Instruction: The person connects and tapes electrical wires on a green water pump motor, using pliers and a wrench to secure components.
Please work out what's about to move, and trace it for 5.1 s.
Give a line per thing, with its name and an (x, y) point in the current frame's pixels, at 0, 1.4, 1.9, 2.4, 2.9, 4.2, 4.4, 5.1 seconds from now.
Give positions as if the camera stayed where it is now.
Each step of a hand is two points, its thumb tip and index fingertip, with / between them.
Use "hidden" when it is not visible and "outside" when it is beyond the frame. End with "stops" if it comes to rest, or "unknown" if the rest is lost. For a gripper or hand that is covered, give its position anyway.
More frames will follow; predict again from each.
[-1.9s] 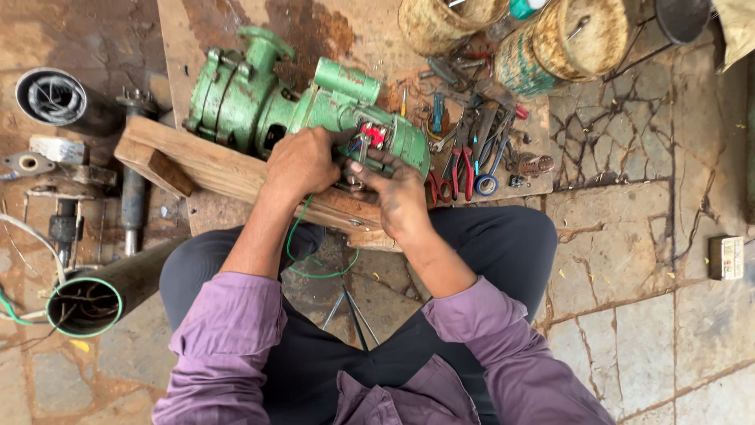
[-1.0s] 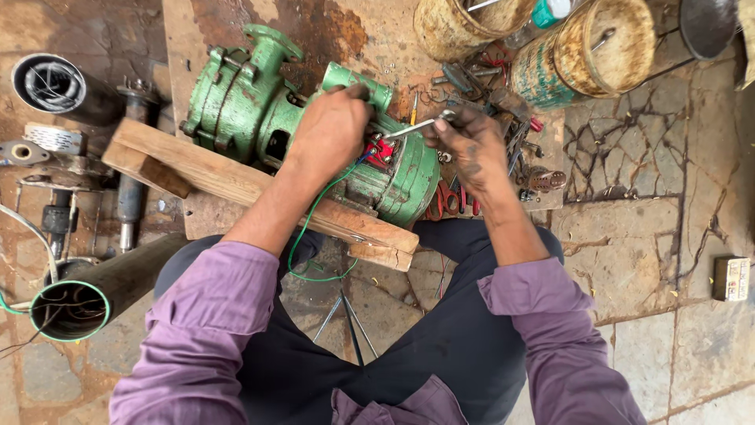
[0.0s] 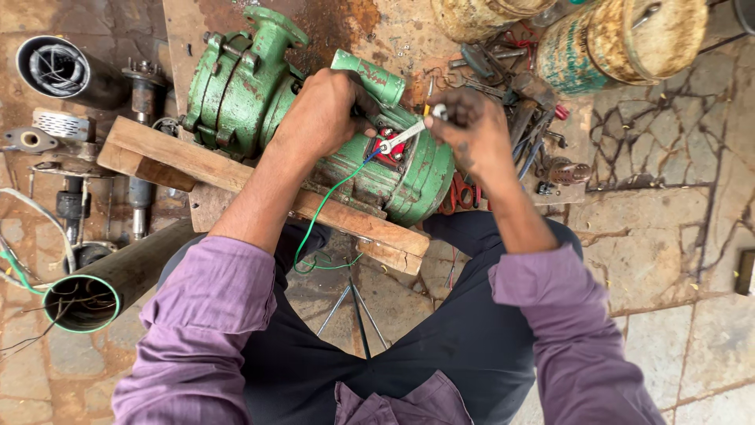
silver open-end wrench: (409, 131) (405, 140) (417, 173) (406, 245) (381, 270) (420, 146) (413, 129) (407, 135)
green electrical wire: (303, 240) (325, 294) (322, 275) (327, 264) (319, 257) (318, 235) (320, 231) (319, 245)
left hand: (369, 129)/(374, 108) (370, 155)/(369, 147) (376, 168)/(360, 164) (377, 164)/(364, 157) (340, 165)/(330, 148) (380, 107)/(360, 94) (384, 104)/(363, 94) (364, 145)/(358, 139)
right hand: (424, 119)/(430, 103) (403, 77)/(411, 75) (437, 124)/(444, 124) (404, 214)/(408, 199) (333, 199)/(338, 164) (419, 139)/(424, 141) (417, 125)/(419, 126) (412, 123)/(422, 112)

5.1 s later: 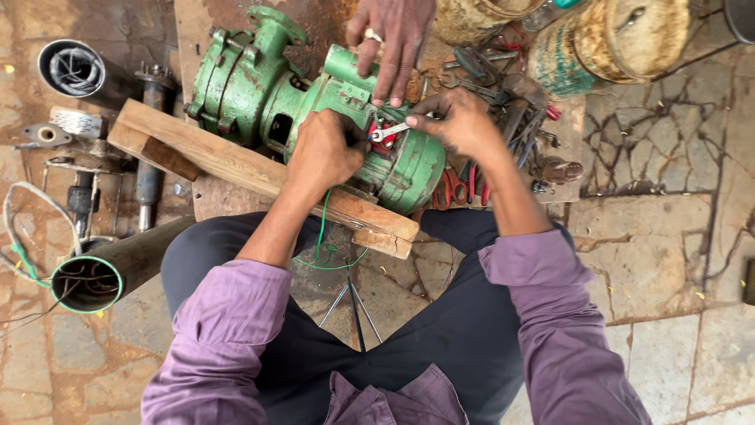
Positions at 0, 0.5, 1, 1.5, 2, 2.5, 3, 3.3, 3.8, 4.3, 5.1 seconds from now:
silver open-end wrench: (396, 129) (390, 155) (400, 160) (388, 132) (392, 141) (389, 160) (500, 147) (490, 155) stops
green electrical wire: (320, 238) (324, 249) (320, 251) (320, 244) (322, 244) (323, 252) (350, 310) (356, 293) (214, 381) (201, 397) (211, 395)
left hand: (362, 145)/(356, 139) (362, 148)/(357, 142) (358, 153)/(354, 145) (358, 147)/(353, 142) (358, 145)/(354, 138) (359, 147)/(352, 138) (355, 210)/(337, 217) (362, 353)/(377, 358) (138, 325)/(159, 334) outside/(305, 423) (353, 424)/(344, 392)
right hand: (408, 126)/(417, 116) (409, 158)/(418, 158) (417, 170)/(421, 167) (404, 125)/(409, 123) (410, 133)/(416, 129) (406, 165)/(410, 162) (521, 121)/(532, 124) (385, 309)/(387, 289) (634, 366)/(634, 347) (529, 413)/(530, 397) (457, 355)/(444, 338)

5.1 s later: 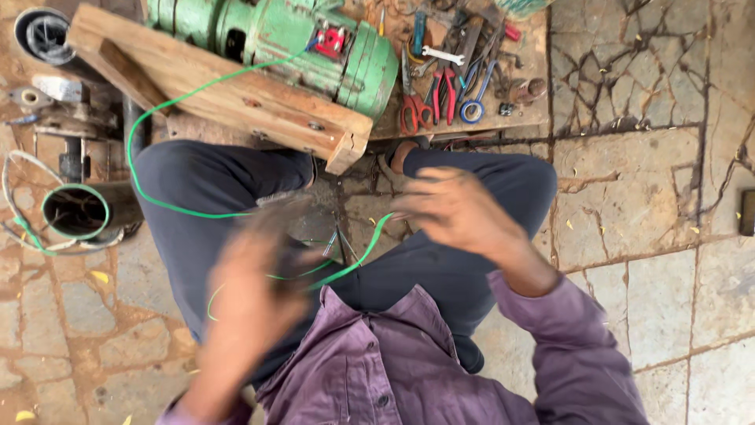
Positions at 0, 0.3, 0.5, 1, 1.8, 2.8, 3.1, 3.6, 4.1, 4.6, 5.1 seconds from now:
green electrical wire: (177, 210) (172, 200) (176, 197) (156, 211) (151, 192) (179, 181) (178, 183) stops
black and teal screwdriver: (462, 85) (462, 85) (462, 85) (462, 85) (467, 85) (359, 215) (355, 220) (345, 217) (345, 214) (335, 215) (336, 206)
left hand: (308, 253)/(296, 215) (377, 242)/(379, 227) (358, 261)/(369, 236) (341, 260)/(346, 249) (324, 218)/(327, 211) (339, 211)/(338, 204) (342, 214)/(341, 205) (353, 223)/(352, 214) (355, 227)/(352, 219) (349, 222)/(352, 216) (342, 209)/(336, 202)
right hand: (419, 227)/(403, 206) (414, 249)/(388, 224) (399, 239)/(399, 234) (390, 263)/(362, 235) (455, 98)/(469, 97) (393, 225)/(383, 210) (387, 232)/(381, 215) (362, 222)/(371, 209) (364, 217)/(364, 202) (358, 220)/(355, 205) (352, 213)/(356, 195)

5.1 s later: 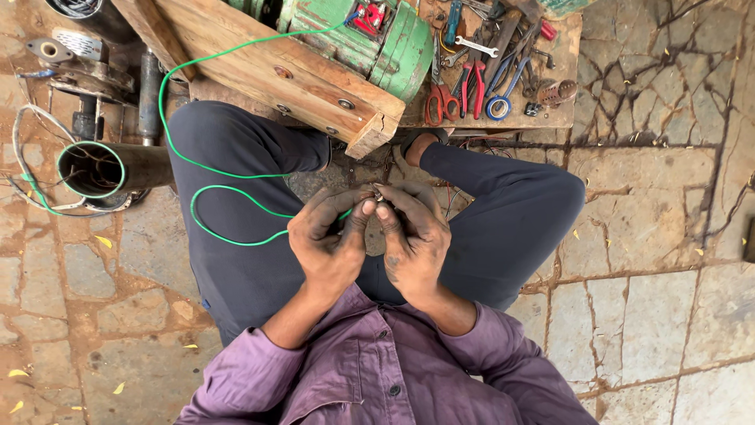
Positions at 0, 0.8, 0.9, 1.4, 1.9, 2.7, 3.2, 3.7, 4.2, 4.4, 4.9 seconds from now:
green electrical wire: (198, 165) (197, 166) (198, 166) (196, 161) (196, 166) (202, 171) (208, 166) (205, 168) (202, 176) (190, 182) (203, 180)
black and teal screwdriver: (381, 202) (377, 203) (372, 203) (406, 204) (395, 187) (369, 234) (385, 207) (379, 232) (400, 223) (396, 237) (451, 213)
left hand: (370, 204)/(364, 196) (363, 199)/(358, 192) (360, 197)/(354, 189) (368, 210)/(365, 205) (386, 223)/(379, 211) (361, 205)/(356, 199) (375, 221)/(372, 219) (365, 209)/(360, 205) (375, 220)/(376, 209) (355, 234)/(368, 205) (362, 263)/(383, 230)
right hand: (377, 208)/(383, 190) (372, 210)/(374, 185) (368, 219)/(375, 187) (387, 203)/(395, 182) (393, 147)/(393, 146) (353, 283)/(372, 258) (367, 177)/(372, 194) (371, 256)/(379, 271) (388, 243)/(393, 237) (386, 252)/(381, 265) (390, 236)/(408, 215)

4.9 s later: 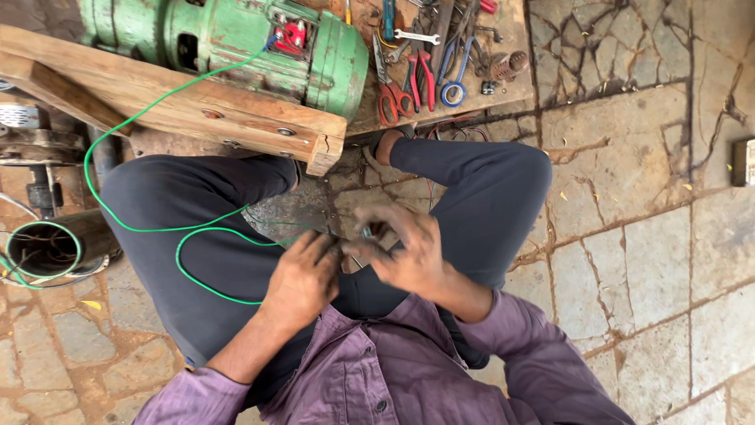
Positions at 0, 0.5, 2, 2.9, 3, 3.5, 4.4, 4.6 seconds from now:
green electrical wire: (142, 230) (164, 234) (206, 200) (208, 202) (207, 203) (206, 201) (209, 202) (214, 201)
black and teal screwdriver: (367, 234) (334, 217) (447, 50) stops
blue electrical tape roll: (453, 93) (453, 93) (442, 97) (350, 222) (346, 228) (339, 217) (343, 197) (344, 209)
left hand: (330, 276)/(343, 240) (322, 224)/(318, 212) (313, 206)/(314, 204) (326, 234)/(319, 216) (326, 231)/(316, 216) (320, 228)/(313, 205) (343, 236)/(336, 234) (336, 232)/(332, 233)
right hand: (345, 249)/(358, 224) (345, 223)/(343, 199) (434, 98)/(455, 87) (351, 250)/(349, 198) (349, 254)/(343, 203) (340, 245)/(339, 193) (332, 222)/(340, 186) (337, 247)/(336, 200)

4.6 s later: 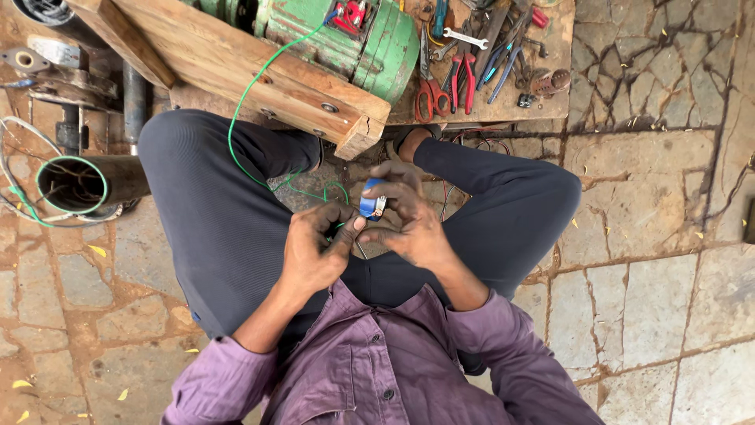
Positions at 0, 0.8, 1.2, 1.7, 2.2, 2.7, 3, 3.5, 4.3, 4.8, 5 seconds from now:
green electrical wire: (248, 172) (236, 175) (238, 171) (241, 177) (237, 180) (236, 181) (233, 179) (248, 183) (247, 179) stops
blue electrical tape roll: (374, 198) (349, 197) (362, 202) (365, 209) (359, 214) (364, 230) (351, 225) (366, 224) (358, 187) (345, 194) (354, 192)
left hand: (361, 220)/(356, 220) (344, 220)/(343, 214) (341, 212)/(339, 204) (348, 210)/(345, 200) (339, 210)/(334, 203) (341, 219)/(340, 208) (342, 222)/(341, 207) (368, 252)/(357, 226) (364, 215)/(352, 195) (353, 208)/(340, 204) (352, 212)/(346, 198)
right hand: (360, 235)/(366, 188) (349, 223)/(364, 179) (355, 235)/(352, 184) (353, 236)/(354, 186) (348, 239)/(353, 191) (376, 224)/(370, 196) (364, 215)/(363, 202) (384, 199)/(383, 196) (378, 210)/(376, 213) (372, 207)/(376, 203) (373, 207)/(375, 201)

